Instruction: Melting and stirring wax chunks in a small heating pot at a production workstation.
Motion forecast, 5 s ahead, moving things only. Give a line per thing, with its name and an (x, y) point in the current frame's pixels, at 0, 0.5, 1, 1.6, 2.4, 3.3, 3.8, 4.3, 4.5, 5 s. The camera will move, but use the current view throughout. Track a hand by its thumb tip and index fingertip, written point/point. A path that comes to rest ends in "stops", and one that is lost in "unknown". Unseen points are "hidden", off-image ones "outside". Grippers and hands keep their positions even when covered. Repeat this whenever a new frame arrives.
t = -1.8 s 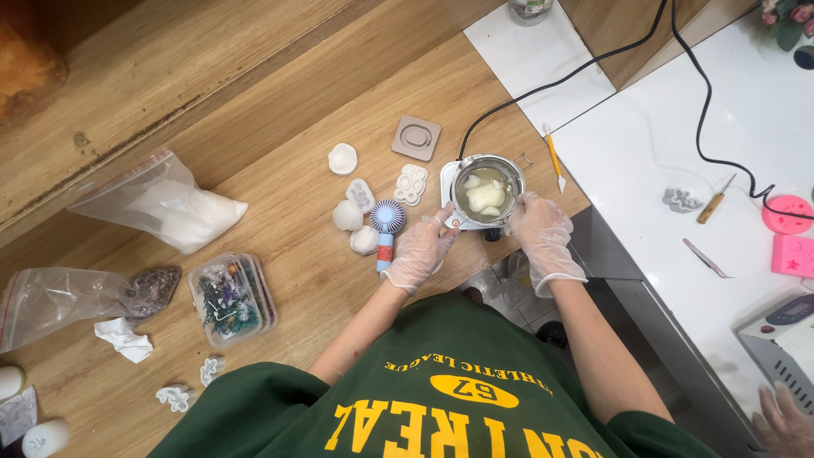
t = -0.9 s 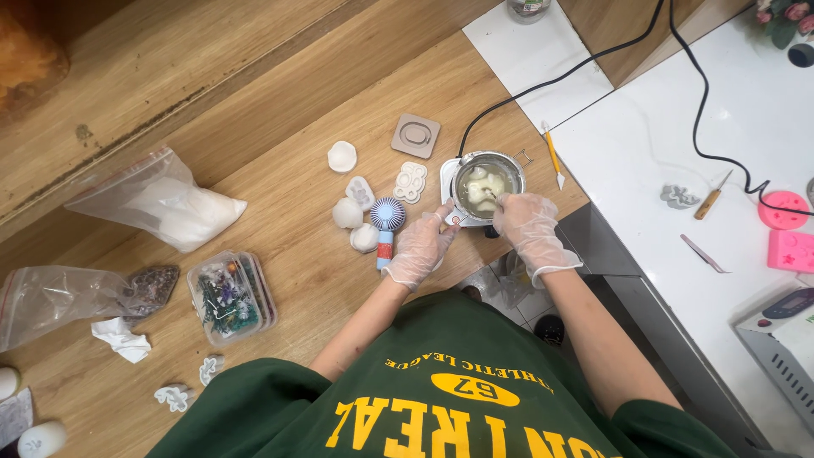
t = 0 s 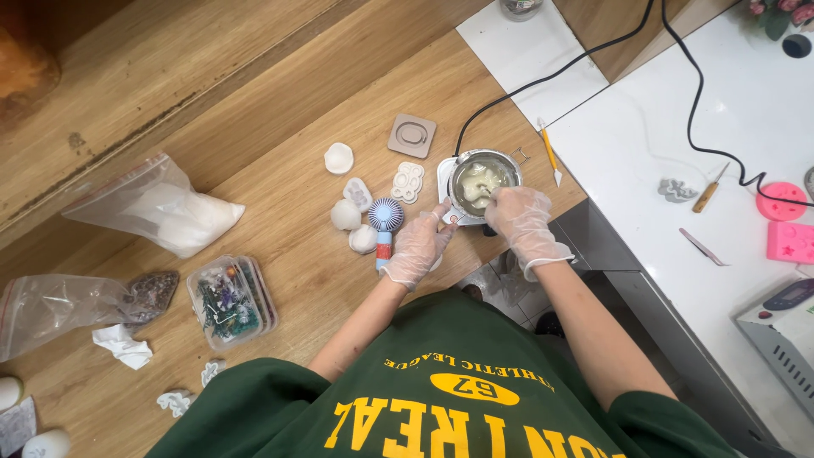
gold metal stirring spoon: (491, 197) (489, 196) (489, 196) (503, 205) (507, 198) stops
right hand: (494, 203)/(497, 205) (489, 203)/(497, 207) (494, 204)/(495, 202) (516, 209)/(513, 206) (519, 203)/(518, 207) (509, 200)/(509, 201) (518, 200)/(521, 205) (519, 200)/(519, 197) (516, 208)/(517, 210) (509, 202)/(514, 197)

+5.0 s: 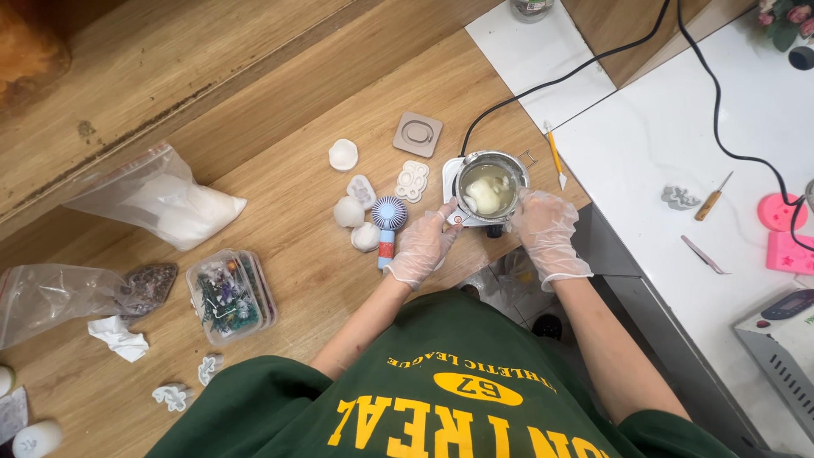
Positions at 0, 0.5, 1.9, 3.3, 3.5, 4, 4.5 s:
gold metal stirring spoon: (514, 193) (500, 210) (509, 204) (511, 176) (498, 189) (513, 175) (507, 194)
right hand: (516, 202)/(521, 198) (506, 214)/(507, 210) (527, 208)/(521, 204) (519, 181)/(513, 179) (507, 196)/(504, 193) (524, 175)/(525, 176) (522, 195)/(519, 193)

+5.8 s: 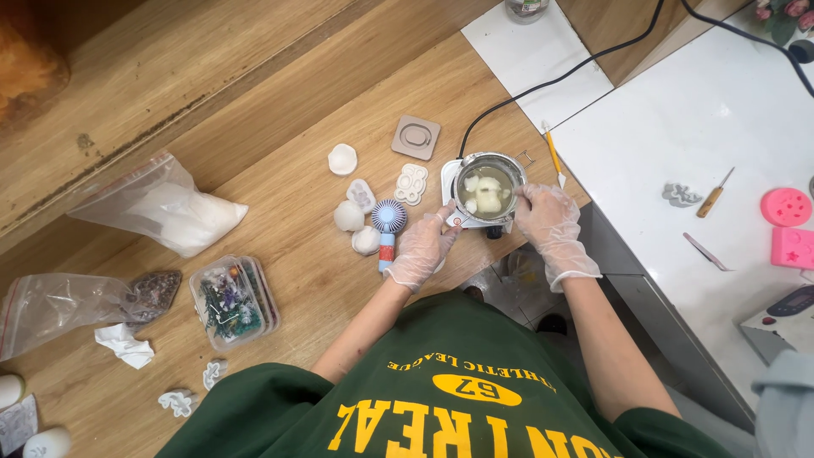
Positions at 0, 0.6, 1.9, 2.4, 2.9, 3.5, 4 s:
gold metal stirring spoon: (515, 193) (505, 207) (490, 192) (491, 188) (498, 194) (504, 193) (503, 206)
right hand: (521, 199)/(517, 195) (517, 212)/(514, 208) (501, 201)/(505, 198) (494, 201)/(506, 191) (511, 193)/(517, 198) (514, 205)/(515, 204) (513, 223)/(513, 211)

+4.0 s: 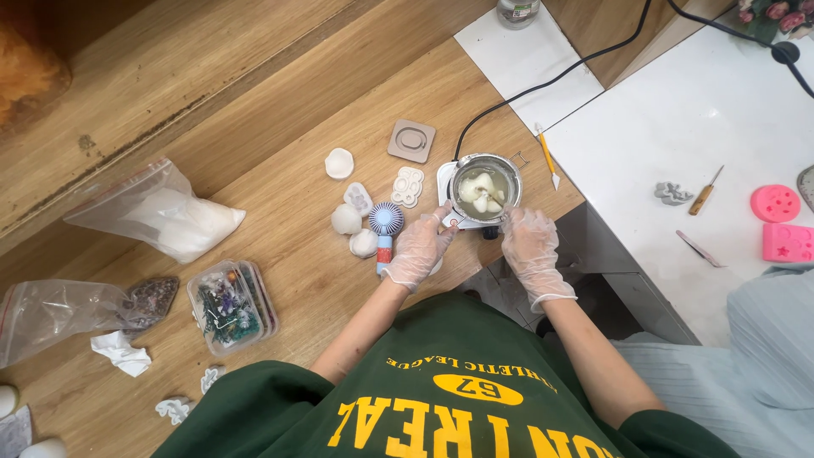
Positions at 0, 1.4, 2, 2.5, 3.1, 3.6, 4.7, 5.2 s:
gold metal stirring spoon: (499, 205) (512, 193) (512, 193) (514, 188) (520, 205) (504, 207) (515, 181) (525, 172)
left hand: (455, 229)/(448, 204) (455, 230)/(447, 206) (454, 238)/(438, 205) (441, 244)/(441, 213) (442, 238)/(438, 210) (358, 331)/(352, 314) (379, 392)/(375, 388) (373, 376)/(372, 373)
right hand: (508, 221)/(508, 210) (524, 198)/(521, 193) (518, 198)/(517, 188) (523, 183)/(516, 183) (524, 191)/(520, 188) (547, 187)/(540, 186) (552, 190)/(548, 184) (542, 203)/(537, 193)

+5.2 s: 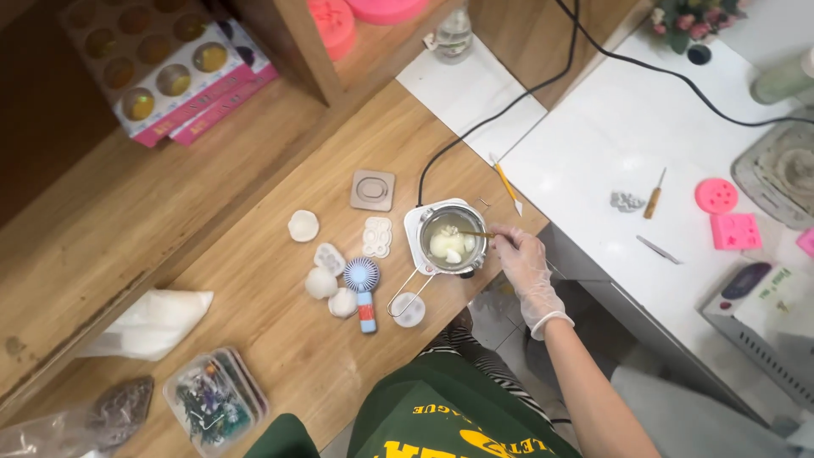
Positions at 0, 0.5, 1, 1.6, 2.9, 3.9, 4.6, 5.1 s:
gold metal stirring spoon: (476, 234) (474, 241) (440, 287) (426, 319) (426, 319) (386, 344) (395, 343) (410, 324)
right hand: (500, 237)/(494, 227) (480, 219)/(478, 210) (467, 233)/(461, 227) (525, 246)/(506, 236) (453, 277)/(461, 268) (438, 279)/(431, 276) (454, 290)/(449, 280) (470, 278)/(459, 276)

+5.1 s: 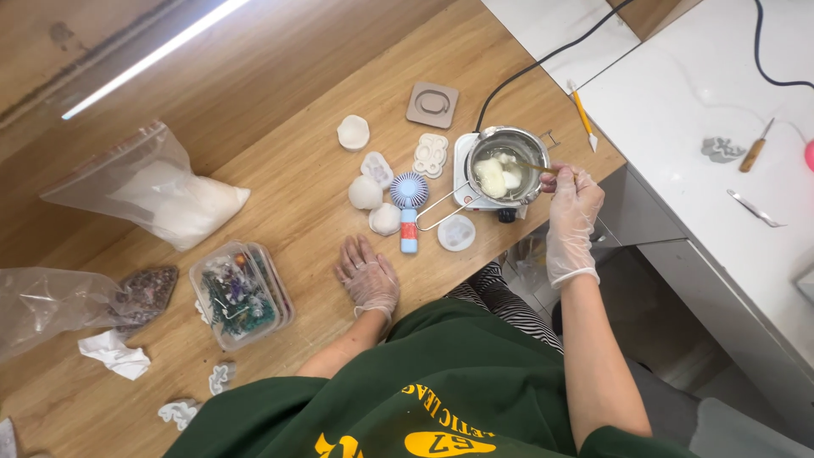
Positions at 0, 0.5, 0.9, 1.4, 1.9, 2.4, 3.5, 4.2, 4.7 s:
right hand: (565, 169)/(551, 169) (569, 174)/(556, 176) (563, 172)/(556, 165) (576, 166)/(564, 164) (564, 170)/(551, 169) (556, 172)/(550, 165) (548, 176)/(542, 172) (539, 184)/(533, 180) (524, 186)/(521, 181)

